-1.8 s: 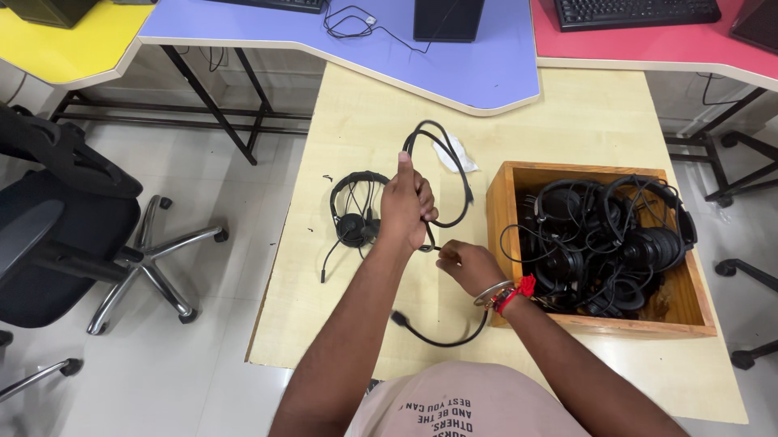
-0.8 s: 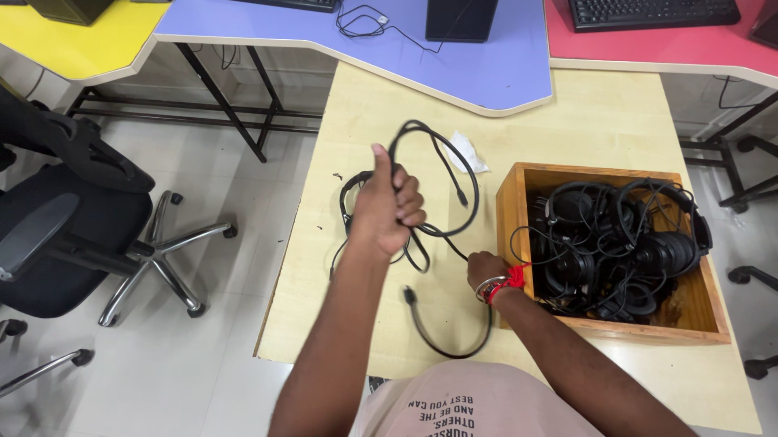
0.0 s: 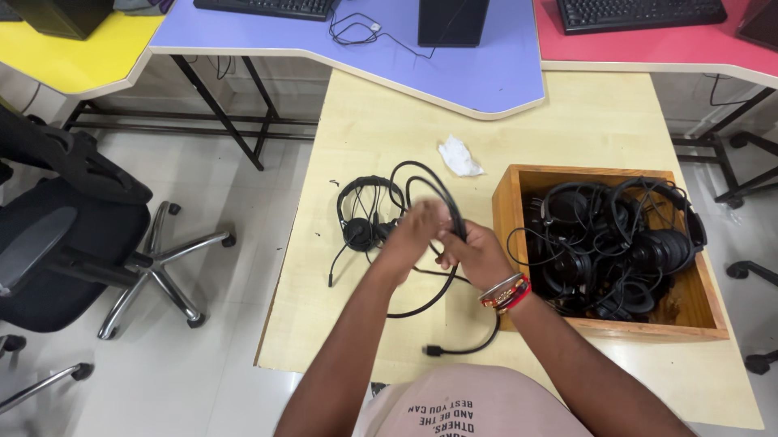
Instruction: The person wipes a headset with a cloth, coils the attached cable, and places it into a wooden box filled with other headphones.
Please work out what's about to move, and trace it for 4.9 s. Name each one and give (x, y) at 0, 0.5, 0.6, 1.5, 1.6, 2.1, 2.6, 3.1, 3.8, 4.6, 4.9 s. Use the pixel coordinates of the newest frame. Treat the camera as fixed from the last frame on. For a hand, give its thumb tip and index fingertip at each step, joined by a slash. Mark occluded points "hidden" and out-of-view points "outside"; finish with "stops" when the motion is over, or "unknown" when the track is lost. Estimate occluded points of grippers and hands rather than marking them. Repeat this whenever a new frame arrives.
thick black cable: (438, 237) (455, 231) (449, 229) (432, 197) (437, 197) (441, 214) (439, 214) (432, 212) (398, 207) (453, 225) (453, 246)
left hand: (434, 208)/(444, 217) (470, 230)/(456, 256) (445, 196)/(446, 229) (444, 279)/(429, 251) (449, 284)/(443, 252) (440, 244)/(426, 259) (405, 232)/(397, 252) (393, 219)/(391, 244) (387, 178)/(396, 191) (439, 238)/(432, 255) (434, 219)/(421, 248)
right hand: (442, 234)/(436, 237) (475, 197)/(459, 211) (453, 225)/(447, 234) (440, 242)/(435, 240) (447, 236)/(440, 236) (491, 191)/(462, 216) (460, 221)/(450, 205) (453, 219)/(455, 217) (434, 254)/(432, 243) (483, 139)/(481, 130) (461, 182)/(449, 200)

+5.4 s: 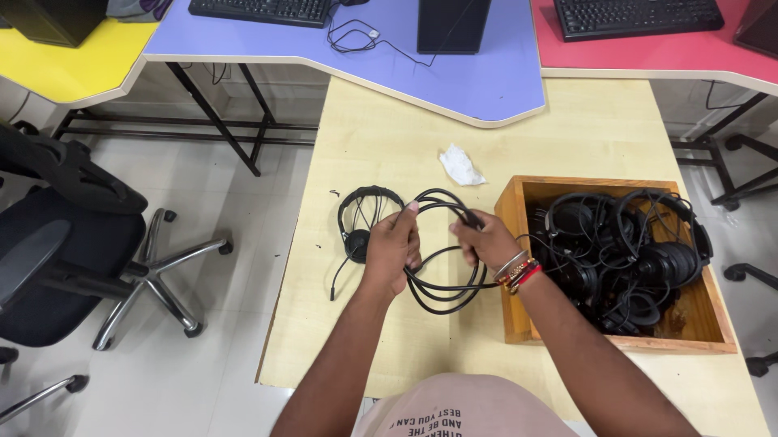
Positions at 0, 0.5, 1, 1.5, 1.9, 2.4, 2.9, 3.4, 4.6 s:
thick black cable: (445, 252) (443, 283) (453, 301) (456, 310) (440, 280) (443, 266) (424, 259) (387, 219) (382, 209)
left hand: (416, 203)/(410, 233) (413, 275)/(411, 283) (441, 251)/(444, 243) (446, 254)/(449, 253) (419, 235)/(420, 234) (427, 245)/(423, 241) (400, 227)/(399, 218) (353, 211)/(346, 197) (362, 205)/(353, 194)
right hand: (451, 226)/(457, 231) (452, 259)/(457, 269) (459, 281)/(464, 282) (458, 289)/(463, 292) (459, 263)/(463, 272) (470, 247)/(471, 258) (454, 243)/(446, 252) (422, 228)/(417, 229) (419, 210)/(428, 201)

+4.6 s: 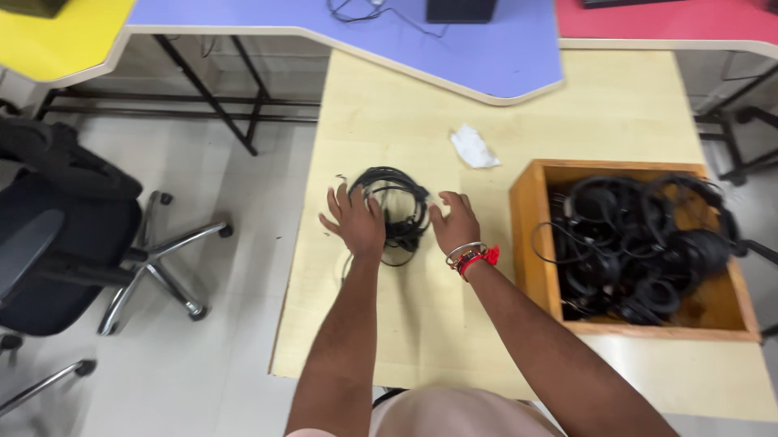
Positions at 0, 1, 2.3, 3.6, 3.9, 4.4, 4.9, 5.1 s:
black headset with large earcups: (693, 227) (663, 224) (693, 203) (624, 203) (571, 199) (474, 202) (453, 243) (446, 245)
left hand: (370, 201)/(360, 189) (635, 214)/(610, 194) (721, 213)/(701, 167) (629, 177)/(625, 178) (565, 173)/(566, 171) (449, 191)/(447, 191) (457, 252)/(435, 243) (447, 254)/(426, 246)
right hand: (433, 206)/(441, 196) (722, 244)/(748, 250) (758, 232)/(752, 232) (703, 235)/(713, 222) (648, 231)/(646, 208) (520, 239)/(523, 211) (472, 256)/(476, 242) (468, 255)/(467, 251)

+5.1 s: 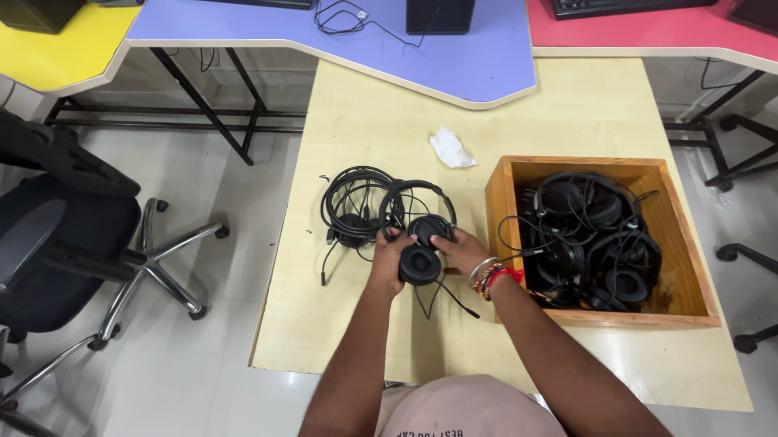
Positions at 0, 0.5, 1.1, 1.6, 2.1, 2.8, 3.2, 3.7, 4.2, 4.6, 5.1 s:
black headset with large earcups: (418, 234) (408, 226) (389, 187) (396, 196) (399, 195) (430, 209) (445, 214) (439, 214) (422, 205) (420, 199) (426, 198)
white wiping cloth: (451, 148) (451, 148) (451, 148) (450, 138) (457, 172) (409, 153) (409, 183) (418, 155) (421, 185) (417, 222) (434, 170)
left hand: (413, 237)/(395, 231) (403, 230)/(387, 224) (384, 191)/(369, 188) (389, 199)/(376, 195) (393, 199)/(379, 193) (431, 208)/(415, 197) (433, 216)/(425, 196) (438, 217)/(424, 204) (414, 207)/(401, 197) (410, 194)/(397, 187) (417, 195)/(406, 189)
right hand: (434, 240)/(435, 237) (462, 218)/(459, 197) (473, 157)/(469, 155) (448, 169)/(452, 148) (457, 186)/(459, 177) (430, 166)/(412, 154) (433, 199)/(410, 190) (448, 167)/(426, 159) (440, 202)/(424, 193) (442, 221)/(421, 218) (454, 181)/(439, 175)

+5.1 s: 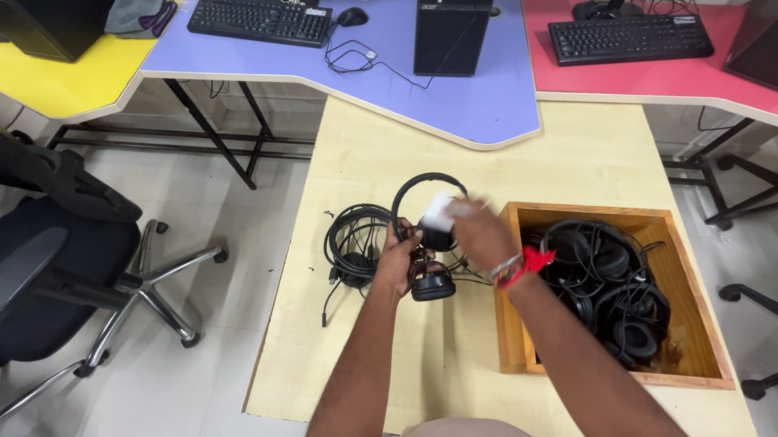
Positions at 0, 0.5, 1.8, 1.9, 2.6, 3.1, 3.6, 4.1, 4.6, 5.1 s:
black headset with large earcups: (430, 238) (418, 226) (403, 229) (401, 231) (429, 248) (406, 265) (405, 260) (392, 257) (404, 260) (410, 260)
white wiping cloth: (440, 212) (448, 224) (420, 350) (422, 402) stops
left hand: (421, 235)/(410, 228) (410, 222)/(397, 217) (393, 226)/(381, 225) (389, 227)/(377, 226) (410, 241)/(403, 241) (417, 268)/(407, 256) (416, 260)/(413, 249) (382, 260)/(373, 250) (393, 266)/(393, 249) (397, 266)/(401, 248)
right hand: (460, 224)/(445, 216) (459, 243)/(446, 233) (439, 330)/(431, 307) (441, 311)/(438, 283) (432, 287)/(427, 261) (437, 266)/(436, 244) (443, 266)/(438, 271) (435, 257)/(437, 269) (419, 273)/(430, 281) (427, 258)/(432, 278)

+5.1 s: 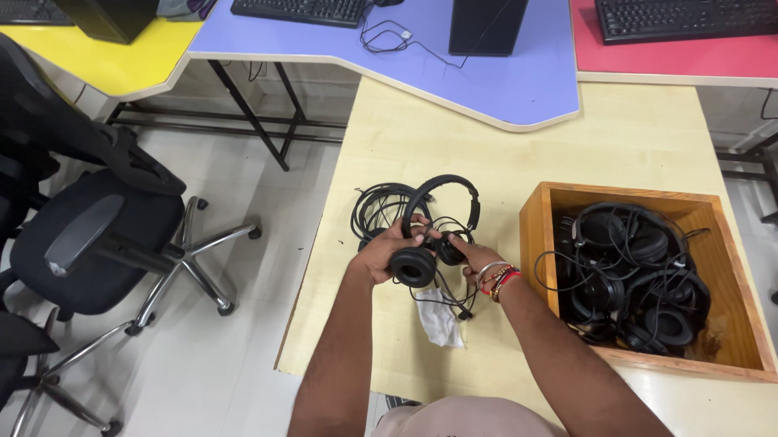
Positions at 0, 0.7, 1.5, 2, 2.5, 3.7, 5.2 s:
black headset with large earcups: (434, 235) (438, 234) (436, 228) (444, 240) (441, 229) (450, 221) (441, 234)
left hand: (421, 239)/(426, 222) (432, 233)/(433, 220) (430, 228)/(431, 217) (436, 249)/(436, 239) (432, 238)/(436, 224) (445, 225)/(447, 215) (430, 239)/(431, 223)
right hand: (451, 235)/(455, 255) (455, 232)/(460, 217) (471, 238)/(479, 238) (483, 178)/(485, 177) (474, 177)/(469, 188) (463, 222)/(465, 210) (479, 218)/(477, 220)

